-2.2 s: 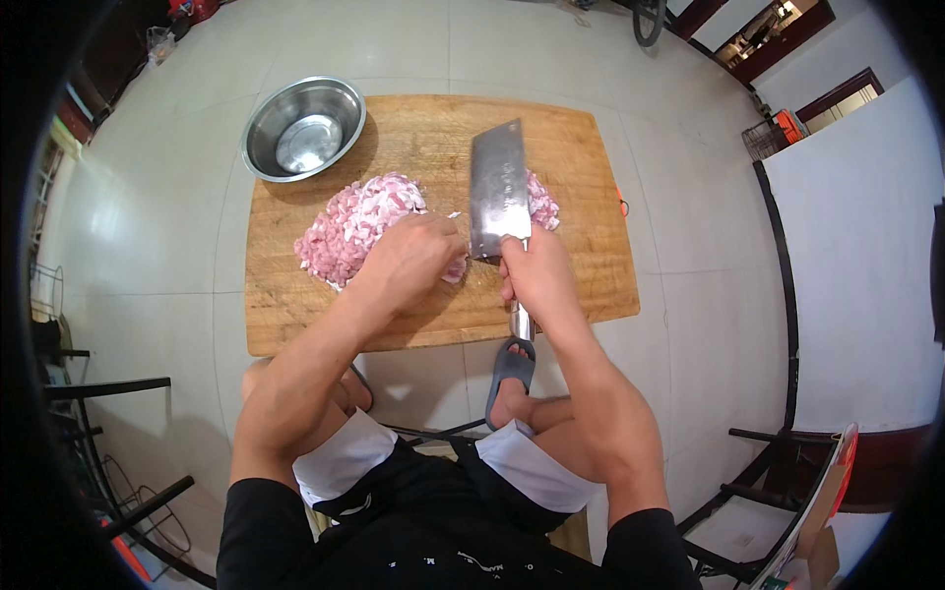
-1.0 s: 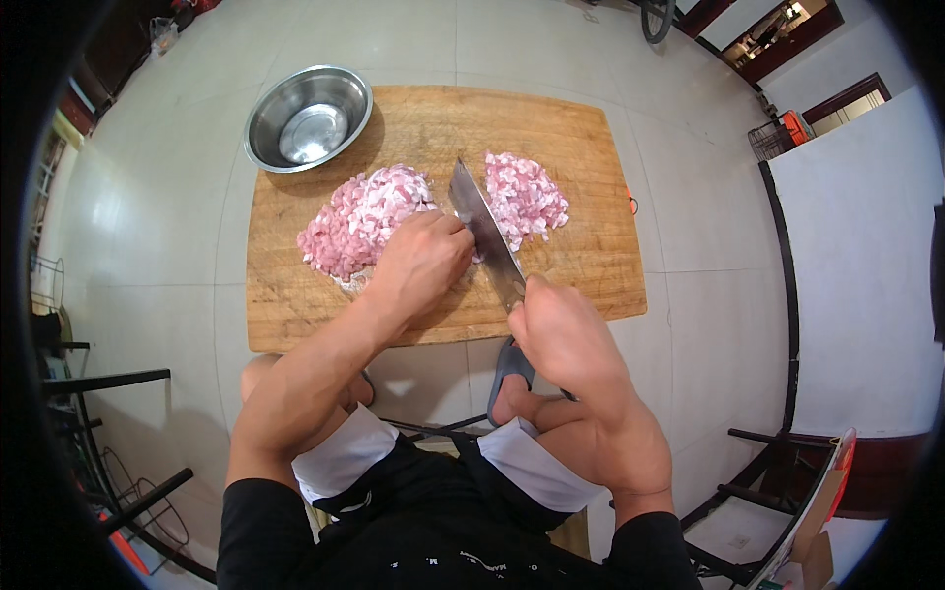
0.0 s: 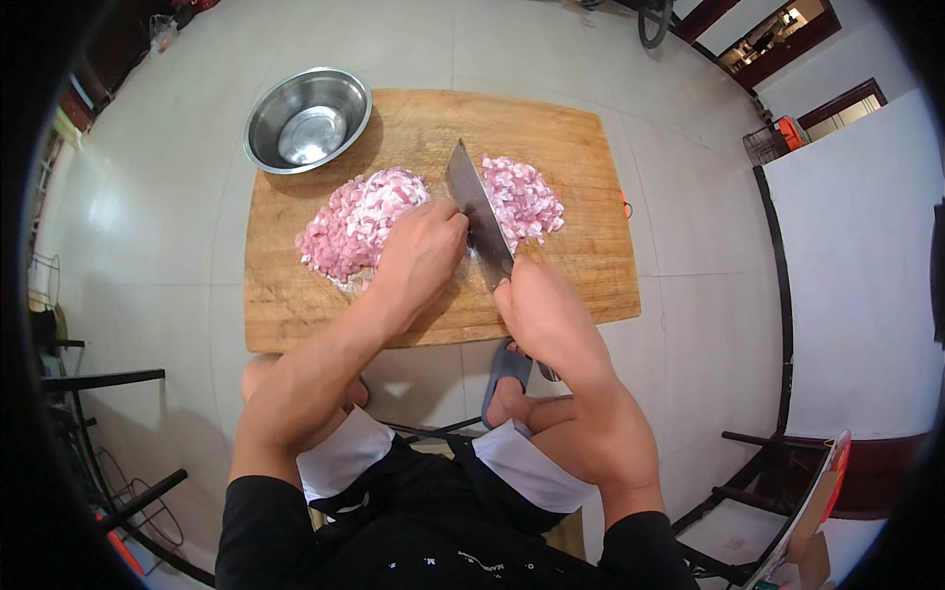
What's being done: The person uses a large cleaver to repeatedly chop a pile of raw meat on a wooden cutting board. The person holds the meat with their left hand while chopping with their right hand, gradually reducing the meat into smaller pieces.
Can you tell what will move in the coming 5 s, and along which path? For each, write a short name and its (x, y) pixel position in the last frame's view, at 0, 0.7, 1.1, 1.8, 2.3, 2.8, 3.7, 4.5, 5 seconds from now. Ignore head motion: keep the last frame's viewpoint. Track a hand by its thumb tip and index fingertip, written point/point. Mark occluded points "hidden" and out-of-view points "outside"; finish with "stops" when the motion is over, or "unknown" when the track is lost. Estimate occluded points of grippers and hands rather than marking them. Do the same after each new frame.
large steel cleaver: (481, 221) (500, 190) (508, 201) (502, 238) (482, 240) (491, 194) (486, 245) (485, 194) (521, 207)
left hand: (459, 240)/(454, 236) (460, 253)/(455, 245) (453, 259)/(451, 248) (460, 254)/(459, 241) (457, 258)/(457, 247) (453, 253)/(450, 246) (447, 253)/(448, 246) (453, 268)/(451, 258) (443, 244)/(452, 225)
right hand: (500, 289)/(514, 292) (520, 228)/(516, 241) (531, 253)/(541, 264) (527, 293)/(540, 297) (506, 309)/(520, 316) (506, 235)/(505, 248) (521, 305)/(532, 309) (507, 233)/(505, 247) (547, 255)/(557, 267)

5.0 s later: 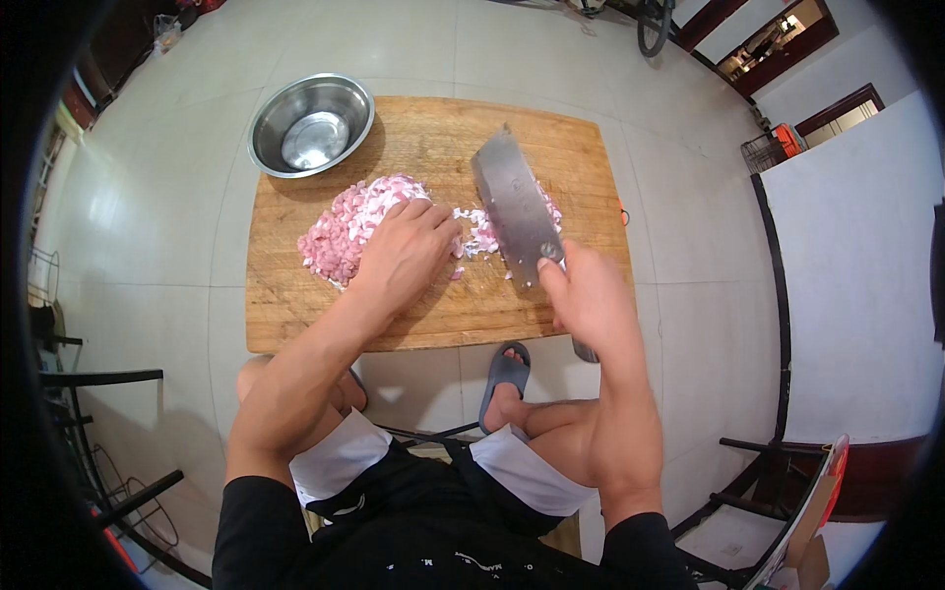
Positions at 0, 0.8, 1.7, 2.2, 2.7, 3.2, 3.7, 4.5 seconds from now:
large steel cleaver: (520, 214) (469, 194) (500, 252) (468, 205) (509, 192) (493, 235) (474, 235) (478, 236)
left hand: (443, 250)/(452, 231) (446, 259)/(455, 248) (451, 266)/(454, 251) (453, 267)/(454, 255) (452, 260)/(455, 247) (450, 245)/(443, 232) (445, 256)/(447, 247) (445, 248)/(448, 235)
right hand: (545, 261)/(555, 274) (494, 246)/(506, 250) (532, 303)/(546, 310) (495, 265)/(510, 272) (522, 228)/(515, 241) (521, 287)/(538, 294) (505, 298)/(517, 301) (508, 288)/(520, 296)

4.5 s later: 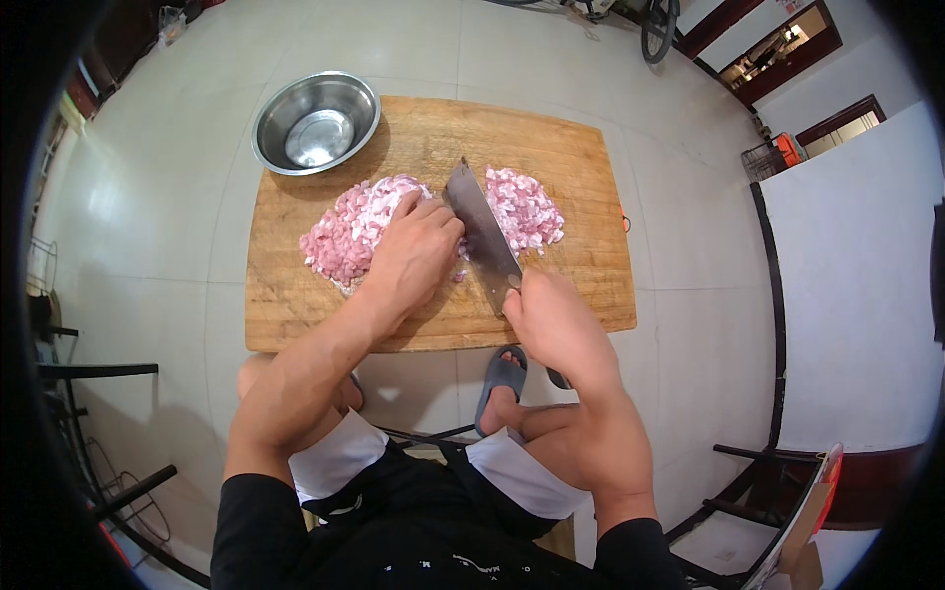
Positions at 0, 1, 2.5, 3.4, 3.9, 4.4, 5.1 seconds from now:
large steel cleaver: (483, 239) (531, 221) (502, 217) (491, 256) (463, 199) (483, 234) (469, 202)
left hand: (448, 250)/(452, 238) (455, 259)/(453, 245) (453, 260)/(445, 260) (451, 257)/(448, 249) (447, 261)/(446, 258) (451, 241)/(449, 218) (448, 232)/(446, 226)
right hand: (511, 292)/(523, 300) (554, 255)/(556, 270) (521, 254)/(518, 269) (522, 313)/(531, 327) (480, 257)/(496, 269) (509, 289)/(524, 305) (485, 262)/(500, 274)

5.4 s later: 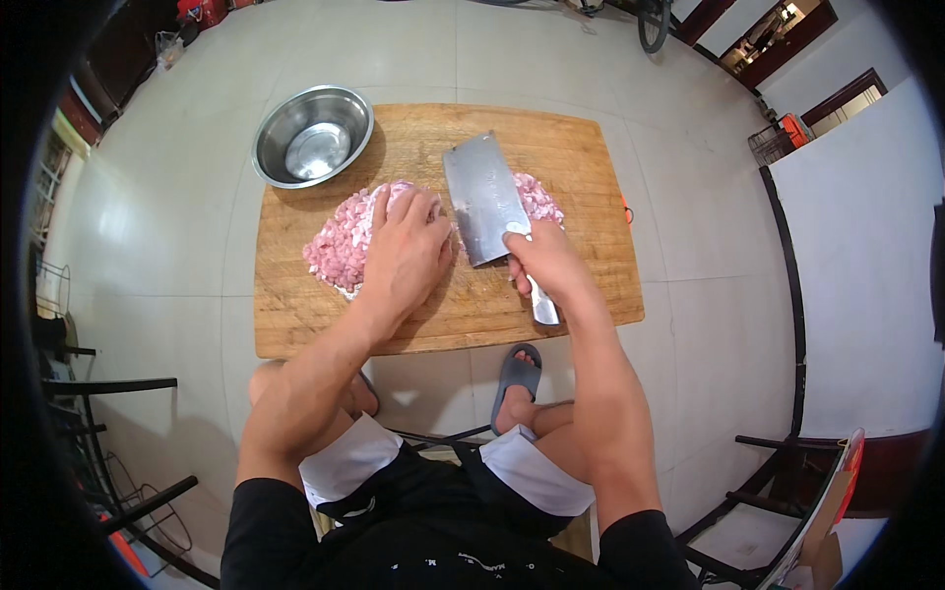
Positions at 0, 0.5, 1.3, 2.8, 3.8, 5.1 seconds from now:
large steel cleaver: (489, 206) (525, 216) (513, 222) (489, 252) (507, 237) (501, 248)
right hand: (508, 241)/(506, 258) (523, 270)/(520, 279) (529, 280)/(543, 290) (523, 312)/(536, 322) (541, 282)/(541, 292) (538, 302)/(548, 307)

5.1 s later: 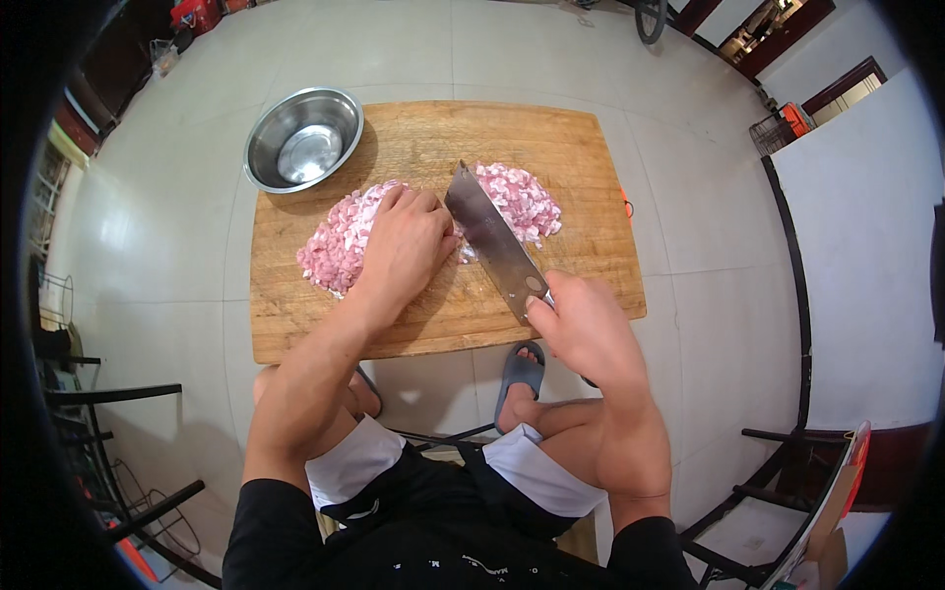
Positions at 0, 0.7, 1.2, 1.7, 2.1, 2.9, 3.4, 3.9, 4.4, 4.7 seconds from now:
large steel cleaver: (498, 246) (495, 244) (495, 255) (488, 257) (465, 202) (495, 229) (463, 229) (492, 204) (495, 219) (476, 241)
left hand: (452, 239)/(442, 234) (449, 240)/(441, 228) (449, 244)/(445, 241) (450, 249)/(449, 244) (452, 256)/(452, 254) (440, 254)/(441, 242) (439, 254)/(440, 249) (440, 248)/(437, 241) (434, 231)/(423, 212) (441, 236)/(439, 227)
right hand: (536, 301)/(547, 306) (534, 306)/(550, 312) (536, 313)/(555, 323) (520, 318)/(537, 331) (486, 260)/(499, 267) (523, 279)/(535, 289) (487, 288)/(503, 297) (513, 240)/(510, 253) (528, 270)/(540, 279) (507, 295)/(523, 306)

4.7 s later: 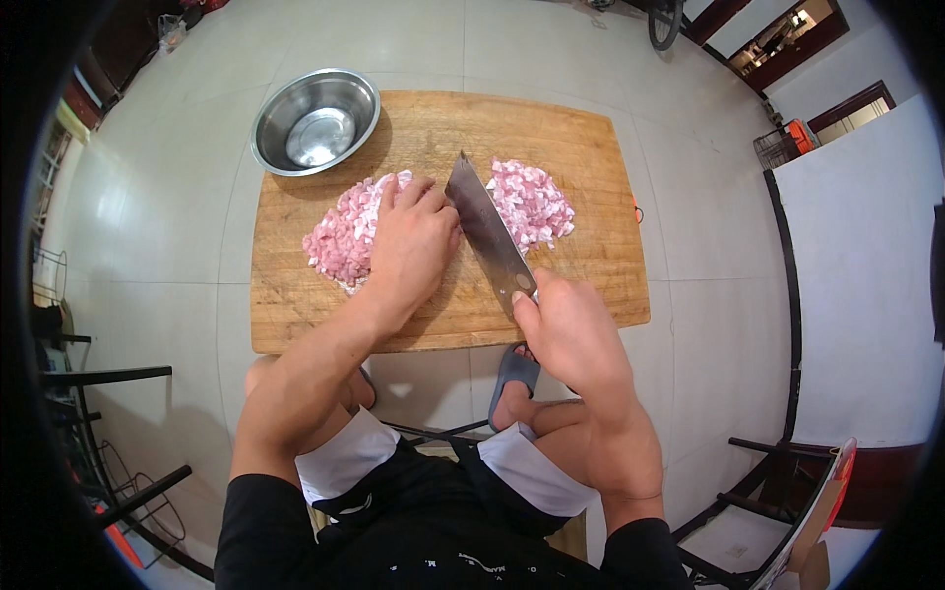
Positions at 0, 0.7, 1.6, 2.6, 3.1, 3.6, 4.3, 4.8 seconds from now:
large steel cleaver: (490, 237) (492, 203) (494, 243) (522, 205) (494, 253) (484, 194) (506, 224) (488, 241)
left hand: (452, 230)/(451, 221) (455, 252)/(453, 246) (456, 236)/(451, 229) (457, 248)/(455, 243) (457, 253)/(455, 248) (461, 259)/(458, 256) (453, 257)/(453, 252) (459, 266)/(459, 262)
right hand: (519, 295)/(533, 306) (513, 244)/(510, 259) (526, 305)/(538, 310) (519, 260)/(519, 275) (522, 318)/(535, 326) (494, 250)/(501, 260) (529, 291)/(542, 304) (519, 310)/(527, 315)

